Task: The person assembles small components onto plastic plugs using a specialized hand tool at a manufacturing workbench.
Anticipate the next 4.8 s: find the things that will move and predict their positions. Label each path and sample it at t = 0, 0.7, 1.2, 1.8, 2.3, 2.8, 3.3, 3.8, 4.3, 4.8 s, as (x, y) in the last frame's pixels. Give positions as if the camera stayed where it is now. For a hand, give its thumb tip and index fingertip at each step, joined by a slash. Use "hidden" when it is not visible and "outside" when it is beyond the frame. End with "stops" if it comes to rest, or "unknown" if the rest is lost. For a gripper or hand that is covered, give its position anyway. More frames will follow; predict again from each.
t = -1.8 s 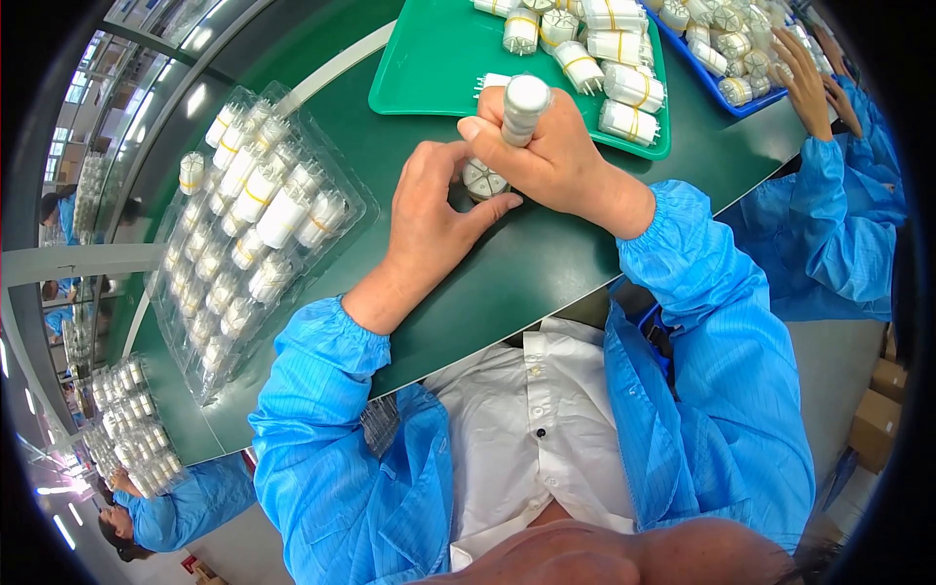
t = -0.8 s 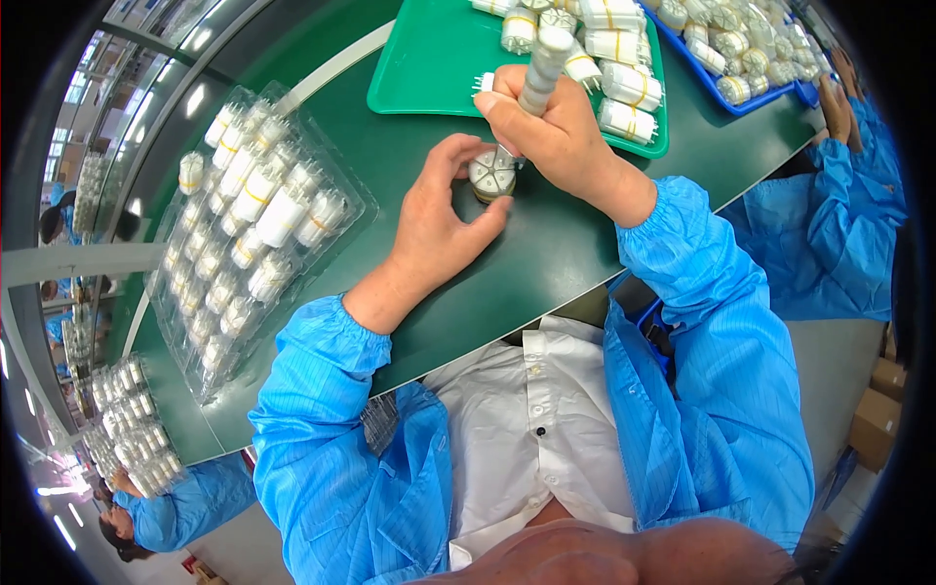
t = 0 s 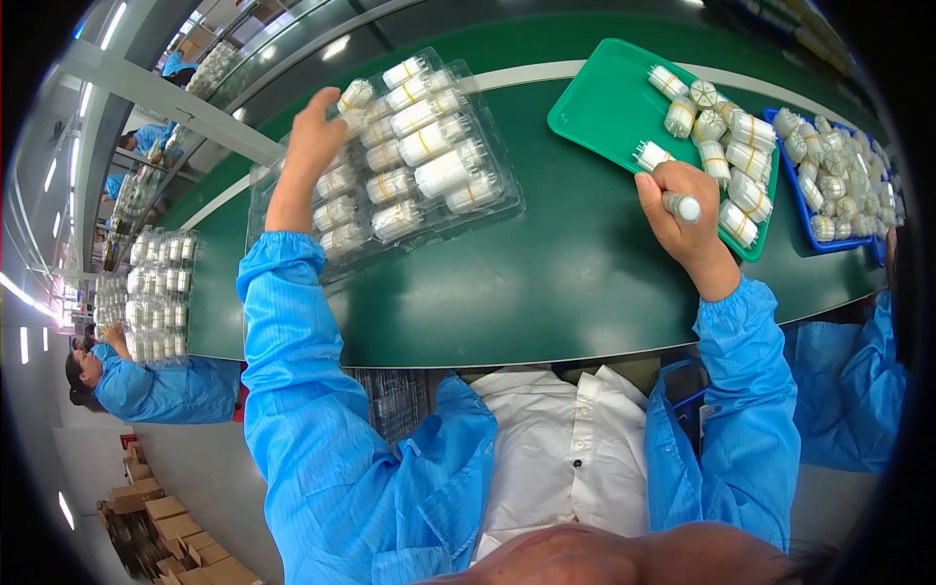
grey-handled hand tool: (680, 206) (620, 223) (740, 190) (687, 180) (693, 192) (702, 187) (683, 181) (692, 177) (693, 180) (704, 184)
banded white plug bundle: (654, 156) (654, 156) (677, 185) (607, 222) (621, 227) (621, 222) (624, 225) (634, 228) stops
left hand: (341, 112)/(334, 87) (389, 73)/(382, 66) (672, 189)/(672, 168) (617, 253)/(613, 204) (622, 258)/(624, 212) (615, 247)/(616, 190) (618, 250)/(622, 199) (621, 249)/(627, 186) (621, 259)/(624, 191) (618, 259)/(625, 192)
right hand: (638, 177)/(660, 196) (607, 201)/(638, 212) (691, 164)/(690, 190) (661, 158)/(660, 186) (652, 178)/(661, 204) (661, 174)/(667, 202) (644, 172)/(655, 201) (651, 174)/(661, 201) (654, 176)/(665, 203) (663, 176)/(672, 203)

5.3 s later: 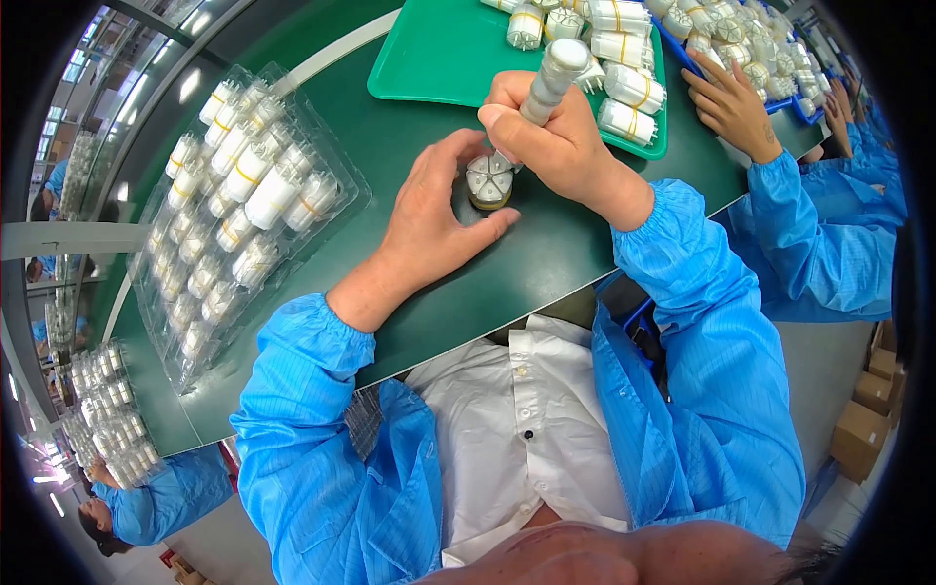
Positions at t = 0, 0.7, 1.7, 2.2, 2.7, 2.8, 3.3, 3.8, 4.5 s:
grey-handled hand tool: (544, 94) (546, 90) (549, 147) (440, 171) (682, 129) (679, 105) (585, 182) (478, 211) (701, 171)
banded white plug bundle: (490, 181) (491, 181) (275, 111) hidden hidden hidden hidden hidden hidden
banded white plug bundle: (525, 28) (525, 28) (525, 28) (525, 28) (516, 28) (509, 31) (442, 186) (411, 221) (442, 221)
banded white plug bundle: hidden hidden hidden hidden hidden hidden (636, 125) (636, 125) (689, 152)
green plastic tray: (521, 56) (521, 56) (521, 56) (521, 56) (521, 56) (521, 58) (500, 60) (485, 57) (466, 59)
left hand: (495, 207)/(475, 134) (494, 209)/(471, 128) (264, 157)/(254, 96) (228, 142)/(232, 91) (522, 51)/(492, 26) (511, 50)/(486, 26) (446, 195)/(438, 151) (431, 232)/(407, 196) (462, 243)/(445, 191)
right hand: (486, 116)/(511, 139) (492, 113)/(517, 138) (483, 128)/(506, 132) (437, 181)/(457, 166) (646, 120)/(654, 100) (665, 116)/(665, 93) (603, 185)/(590, 159) (521, 183)/(490, 160) (694, 182)/(696, 143)

